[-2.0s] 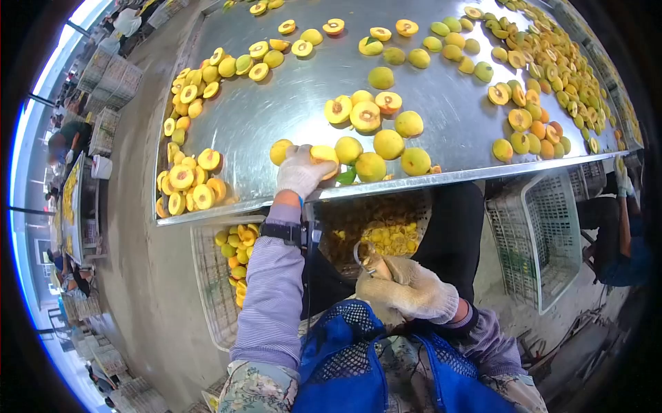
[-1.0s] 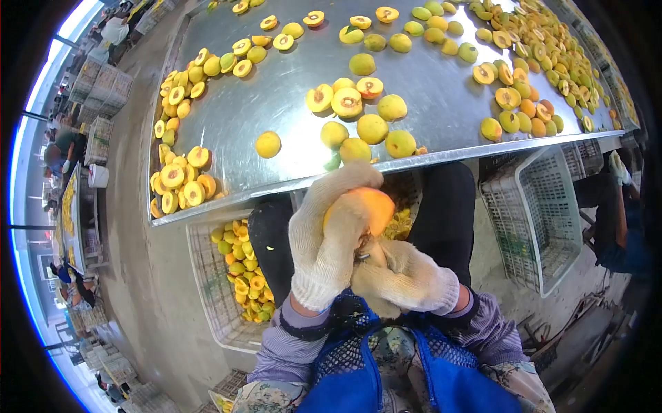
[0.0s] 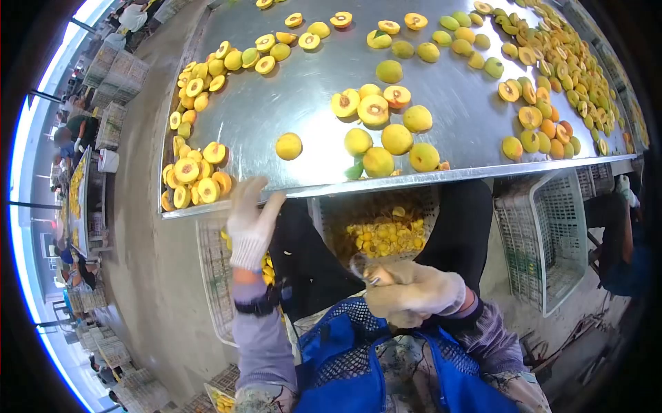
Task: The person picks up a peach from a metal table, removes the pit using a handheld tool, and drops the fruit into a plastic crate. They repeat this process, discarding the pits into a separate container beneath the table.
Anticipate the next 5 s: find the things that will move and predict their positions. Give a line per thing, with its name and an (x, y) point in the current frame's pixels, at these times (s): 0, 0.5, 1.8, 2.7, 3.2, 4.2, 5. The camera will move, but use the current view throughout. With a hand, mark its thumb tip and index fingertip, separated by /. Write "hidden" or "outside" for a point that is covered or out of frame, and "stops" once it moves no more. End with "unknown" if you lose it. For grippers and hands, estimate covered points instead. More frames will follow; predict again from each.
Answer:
metal loop pitting tool: (370, 272) (378, 244) (391, 266) (410, 276) (411, 290) (394, 258) (405, 248)
yellow peach half: (289, 146) (335, 184) (388, 253) (421, 250) (427, 272) hidden hidden
yellow-green peach half: (358, 141) (358, 141) (358, 141) (358, 141) (358, 141) (366, 142) (377, 218)
left hand: (279, 198)/(262, 180) (303, 154)/(346, 158) (351, 207)/(408, 212) (413, 233)/(422, 223) (416, 256)/(431, 244) (362, 157)/(366, 133) (357, 205)/(372, 180)
right hand: (368, 302)/(383, 311) (368, 275)/(377, 288) (379, 292)/(394, 307) (397, 299)/(402, 317) (415, 316)/(411, 327) (380, 282)/(394, 297) (394, 266)/(395, 272)

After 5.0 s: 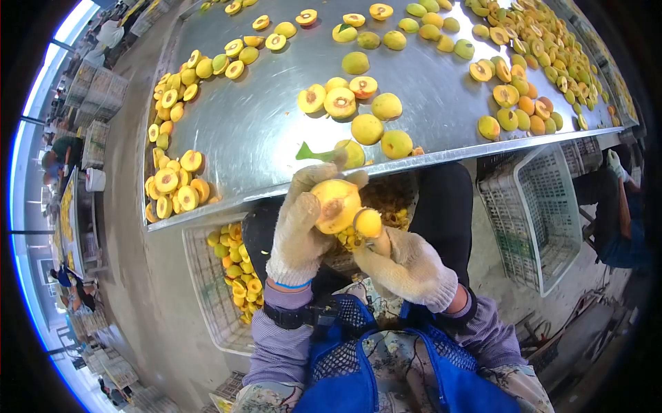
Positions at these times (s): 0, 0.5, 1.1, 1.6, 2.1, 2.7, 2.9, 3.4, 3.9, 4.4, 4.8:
metal loop pitting tool: (373, 235) (368, 260) (370, 257) (390, 271) (400, 274) (384, 291) (387, 276) (392, 243) (392, 215) (394, 237) (394, 245)
yellow-green peach half: (334, 205) (341, 225) (356, 241) (384, 239) (414, 248) (359, 237) hidden hidden hidden hidden hidden
yellow-green peach half: (350, 155) (350, 155) (350, 155) (350, 155) (350, 155) (350, 155) (350, 155) (345, 143) (375, 186) (379, 219) (385, 228)
left hand: (311, 194)/(330, 168) (353, 231)/(344, 194) (328, 235)/(352, 198) (383, 243)/(383, 220) (412, 265)/(419, 236) (316, 203)/(359, 201) (248, 218)/(246, 207) (350, 149)/(338, 133) (352, 157)/(383, 157) (369, 198)/(387, 190) (355, 208)/(385, 193)
right hand: (362, 254)/(366, 261) (355, 277)/(363, 282) (355, 284)/(360, 281) (377, 299)/(387, 314) (404, 298)/(387, 308) (389, 319)/(372, 323) (389, 299)/(381, 306) (382, 271)/(396, 284) (384, 238)/(386, 250) (384, 261)/(394, 278) (384, 269)/(389, 282)

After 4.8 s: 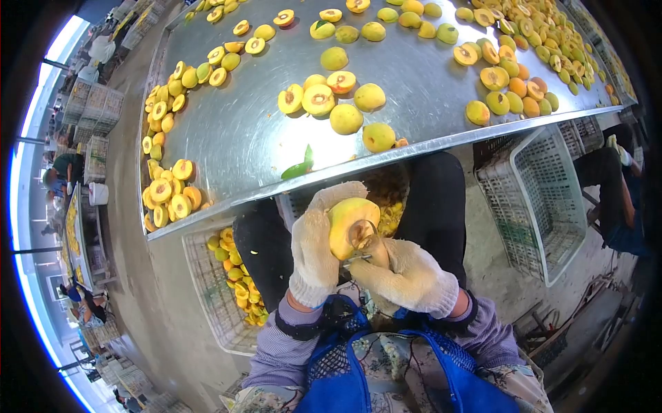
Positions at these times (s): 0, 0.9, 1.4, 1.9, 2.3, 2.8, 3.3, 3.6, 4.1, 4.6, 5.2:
metal loop pitting tool: (367, 244) (380, 251) (386, 254) (391, 252) (391, 265) (391, 277) (356, 270) (339, 305) (327, 264) (349, 222) (373, 185)
yellow-green peach half: (353, 227) (363, 219) (377, 221) (378, 224) (382, 239) (380, 245) (348, 258) (307, 254) hidden hidden hidden
greenish peach half: (333, 59) (333, 59) (333, 59) (333, 59) (333, 59) (333, 59) (333, 59) (333, 59) (333, 59) (333, 59) (333, 74)
yellow peach half: (318, 99) (318, 99) (318, 99) (318, 99) (318, 99) (318, 99) (318, 99) (318, 99) (318, 99) (318, 99) (314, 119)
red-blushed peach half: (341, 82) (341, 82) (341, 82) (341, 82) (341, 82) (341, 82) (341, 82) (341, 82) (341, 82) (341, 82) (335, 99)
left hand: (314, 209)/(354, 189) (359, 220)/(367, 187) (395, 217)/(403, 200) (394, 226)/(401, 201) (400, 247)/(408, 217) (394, 243)/(408, 218) (324, 222)/(373, 205) (295, 211)/(351, 205) (204, 248)/(205, 236) (319, 147)/(316, 127) (339, 82)/(332, 67)
right hand: (356, 269)/(365, 282) (361, 269)/(373, 288) (374, 272)/(373, 290) (377, 271)/(387, 294) (384, 281)/(385, 298) (388, 289)/(381, 304) (365, 298)/(352, 313) (346, 318)/(341, 318) (325, 299)/(336, 307) (341, 250)/(355, 273) (365, 203)/(365, 215)

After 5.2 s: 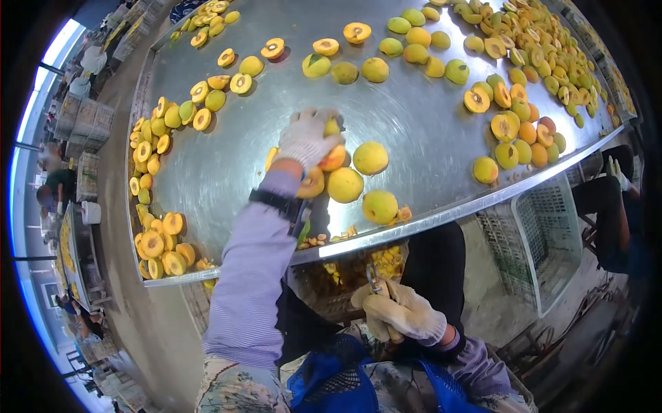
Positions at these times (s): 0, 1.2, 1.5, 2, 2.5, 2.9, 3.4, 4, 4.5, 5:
metal loop pitting tool: (375, 281) (357, 336) (373, 332) (341, 357) (345, 360) (364, 385) (369, 391) hidden hidden (372, 383)
greenish peach half: (330, 127) (335, 349) (347, 350) (311, 355) (319, 389) (334, 396) (355, 407) (357, 396) (343, 410) (341, 402)
yellow peach half: (309, 182) (283, 236) stops
red-blushed peach half: (332, 157) (314, 230) stops
yellow peach half with pit: (273, 159) (256, 212) stops
left hand: (337, 138)/(329, 116) (311, 339)/(337, 296) (326, 337)/(344, 298) (288, 346)/(305, 307) (303, 383)/(307, 347) (337, 377)/(342, 359) (375, 407)/(385, 372) (380, 380)/(390, 361) (373, 389)/(383, 365) (374, 379)/(385, 373)
right hand: (367, 303)/(366, 309) (341, 358)/(345, 338) (355, 361)/(355, 344) (337, 377)/(337, 359) (333, 382)/(336, 366) (349, 407)/(358, 408) (368, 403)/(362, 404) (371, 395)/(352, 391) (366, 401)/(362, 404) (371, 396)/(358, 397)

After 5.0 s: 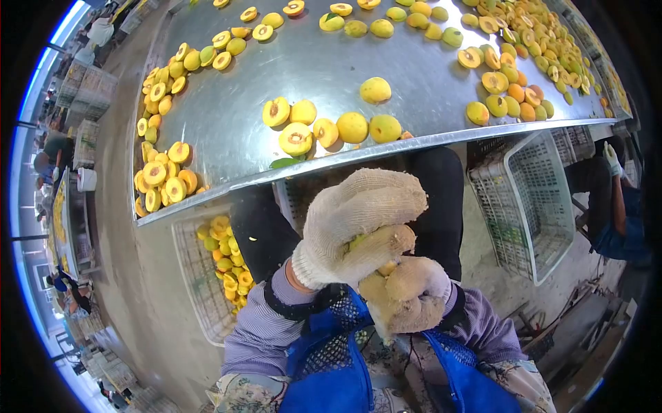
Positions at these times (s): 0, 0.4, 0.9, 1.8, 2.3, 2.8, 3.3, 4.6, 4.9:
metal loop pitting tool: (389, 266) (378, 246) (364, 245) (345, 232) (345, 237) (363, 237) (389, 255) (389, 245) (396, 247)
greenish peach half: (365, 243) (384, 226) hidden hidden hidden hidden hidden hidden hidden
yellow peach half: (296, 139) (296, 139) (296, 139) (301, 171) (324, 201) (345, 225) (376, 220) hidden (374, 210)
left hand: (396, 235)/(411, 208) (350, 195)/(394, 194) (221, 207)/(221, 200) (316, 175)/(300, 151) (334, 199)/(323, 175) (313, 222)/(333, 189) (376, 231)/(378, 187) (399, 207)/(402, 188) (408, 211)/(414, 189)
right hand: (390, 281)/(371, 292) (391, 284)/(371, 292) (361, 266)/(363, 280) (337, 255)/(349, 253) (342, 263)/(354, 252) (350, 264)/(356, 256) (373, 281)/(370, 285) (374, 270)/(383, 292) (388, 274)/(372, 279)

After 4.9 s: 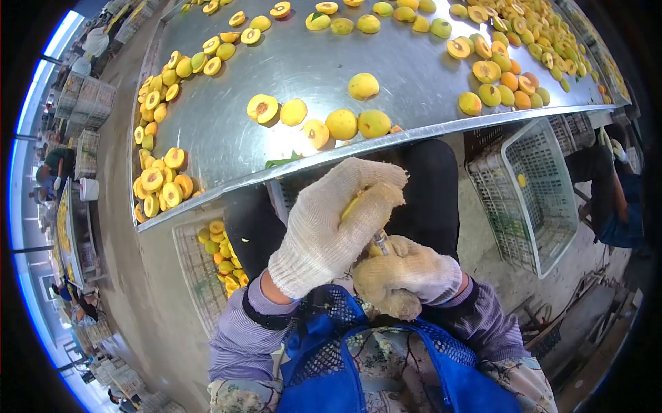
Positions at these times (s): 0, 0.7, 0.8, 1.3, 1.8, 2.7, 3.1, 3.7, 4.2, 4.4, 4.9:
metal loop pitting tool: (381, 243) (388, 262) (388, 261) (381, 264) (371, 245) (363, 211) (361, 237) (369, 235) (363, 238) (368, 246) (384, 272)
yellow peach half: (353, 205) (394, 235) (395, 236) (394, 247) hidden hidden hidden hidden hidden hidden hidden
red-blushed peach half: (316, 134) (316, 134) (316, 134) (316, 134) (316, 134) (348, 186) (360, 217) (343, 217) (354, 222) (364, 225) hidden
left hand: (386, 205)/(392, 182) (398, 244)/(413, 215) (396, 243)/(414, 216) (366, 228)/(399, 213) (215, 218)/(212, 210) (321, 148)/(360, 158) (332, 186)/(375, 179) (347, 210)/(349, 186) (321, 202)/(344, 177) (339, 225)/(356, 188) (387, 243)/(387, 234)
right hand: (371, 271)/(358, 277) (385, 296)/(374, 301) (387, 297)/(375, 299) (380, 299)/(364, 303) (365, 284)/(374, 289) (351, 236)/(363, 252) (350, 257)/(356, 261) (359, 258)/(357, 257) (353, 260)/(353, 256) (355, 267)/(355, 265) (366, 297)/(381, 308)

